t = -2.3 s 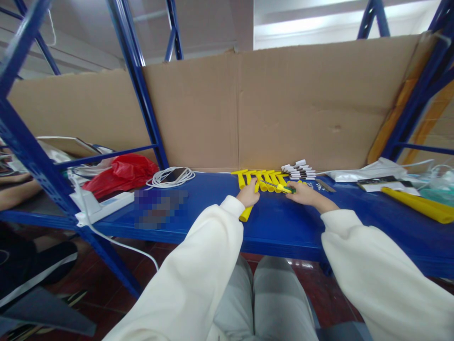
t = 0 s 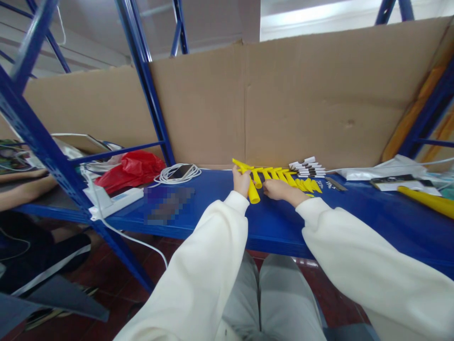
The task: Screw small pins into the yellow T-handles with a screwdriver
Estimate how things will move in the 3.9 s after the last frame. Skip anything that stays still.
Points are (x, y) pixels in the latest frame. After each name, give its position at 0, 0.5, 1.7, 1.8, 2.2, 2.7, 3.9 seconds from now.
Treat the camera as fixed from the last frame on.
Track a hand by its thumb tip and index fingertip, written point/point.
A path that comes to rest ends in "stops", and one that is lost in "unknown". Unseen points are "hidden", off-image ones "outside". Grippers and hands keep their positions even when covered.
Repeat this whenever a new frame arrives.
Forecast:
yellow T-handle scraper: (248, 183) (249, 182) (251, 181) (251, 181) (264, 180) (272, 184) (272, 183)
left hand: (250, 171)/(242, 162) (251, 170)/(244, 160) (254, 168)/(245, 158) (253, 169)/(245, 158) (268, 181)/(274, 162) (269, 193)/(285, 183) (268, 191)/(283, 182)
right hand: (266, 192)/(263, 193) (266, 184)/(263, 187) (332, 181)/(332, 183) (335, 179)/(333, 181) (313, 172)/(312, 174) (284, 182)/(289, 187) unknown

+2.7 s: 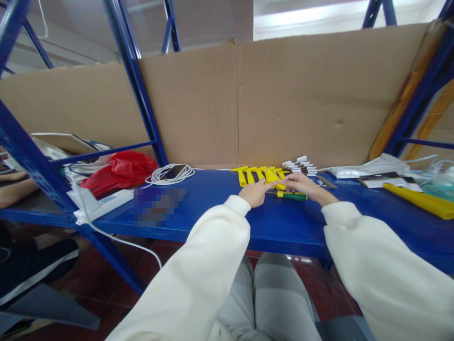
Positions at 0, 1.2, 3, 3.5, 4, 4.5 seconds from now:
yellow T-handle scraper: (266, 183) (266, 182) (317, 180) (315, 181) (304, 175) (293, 174)

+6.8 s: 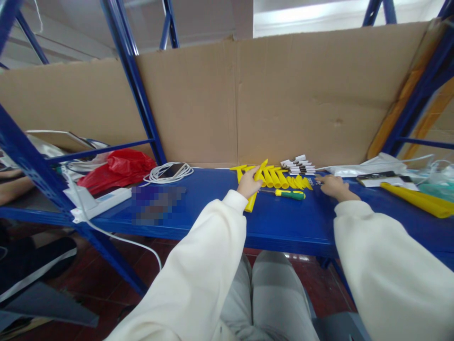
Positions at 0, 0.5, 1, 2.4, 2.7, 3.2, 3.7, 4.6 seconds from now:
yellow T-handle scraper: (256, 182) (255, 181) (265, 190) (284, 171) (239, 165) (233, 174) stops
left hand: (260, 181)/(261, 165) (258, 179)/(255, 166) (271, 193)/(268, 176) (283, 187)/(283, 175) (248, 167)/(245, 160) (238, 181)/(238, 174) (243, 184)/(246, 175) (247, 181)/(249, 178)

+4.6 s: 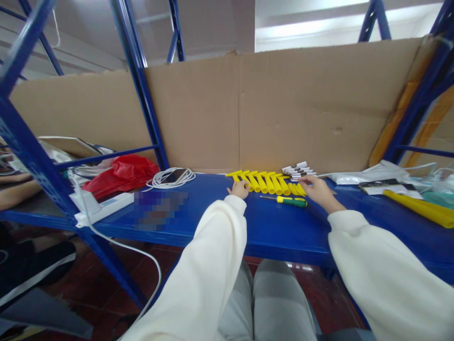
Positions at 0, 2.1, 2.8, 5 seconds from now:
yellow T-handle scraper: (410, 202) hidden (328, 141) (237, 176)
black and white packaging card: (381, 186) (381, 186) (321, 125) (257, 182)
left hand: (248, 187)/(250, 184) (255, 185)/(263, 186) (256, 180)/(257, 172) (245, 166)/(238, 166)

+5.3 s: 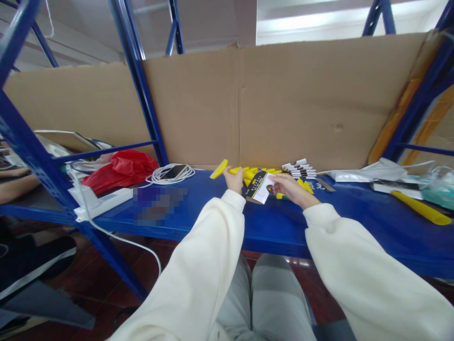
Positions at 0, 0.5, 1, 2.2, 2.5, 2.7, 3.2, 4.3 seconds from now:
green and yellow screwdriver: (282, 196) (282, 196) (282, 196) (282, 196) (282, 196) (282, 196) (282, 196) (281, 182)
yellow T-handle scraper: (230, 176) (242, 177) (250, 182) (255, 184) (255, 184) (255, 183) (253, 189) (246, 190)
black and white packaging card: (260, 187) (287, 167) (297, 160) (298, 167) (298, 168) (298, 166) (294, 163) (294, 163)
left hand: (242, 169)/(231, 165) (243, 171)/(234, 162) (253, 174)/(244, 165) (260, 175)/(250, 168) (259, 178)/(249, 168) (258, 178)/(250, 168) (260, 182)/(259, 179) (253, 187)/(253, 185)
right hand: (265, 177)/(271, 181) (295, 163)/(298, 160) (305, 157)/(306, 156) unknown

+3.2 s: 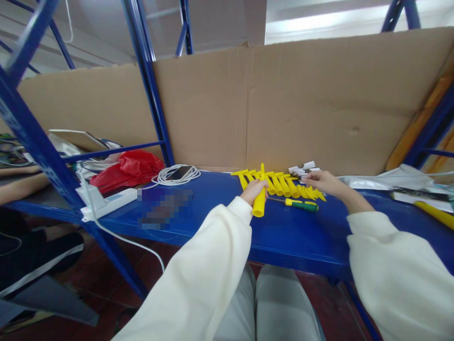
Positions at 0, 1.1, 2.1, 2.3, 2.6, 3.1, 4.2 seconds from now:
green and yellow screwdriver: (294, 204) (291, 188) (291, 187) (290, 187) (290, 187) (289, 188) (288, 191)
right hand: (301, 182)/(304, 183) (294, 190)/(292, 188) (296, 192)/(294, 186) (298, 192)/(294, 185) (298, 192)/(295, 187) (298, 193)/(297, 186) (295, 197)/(295, 195)

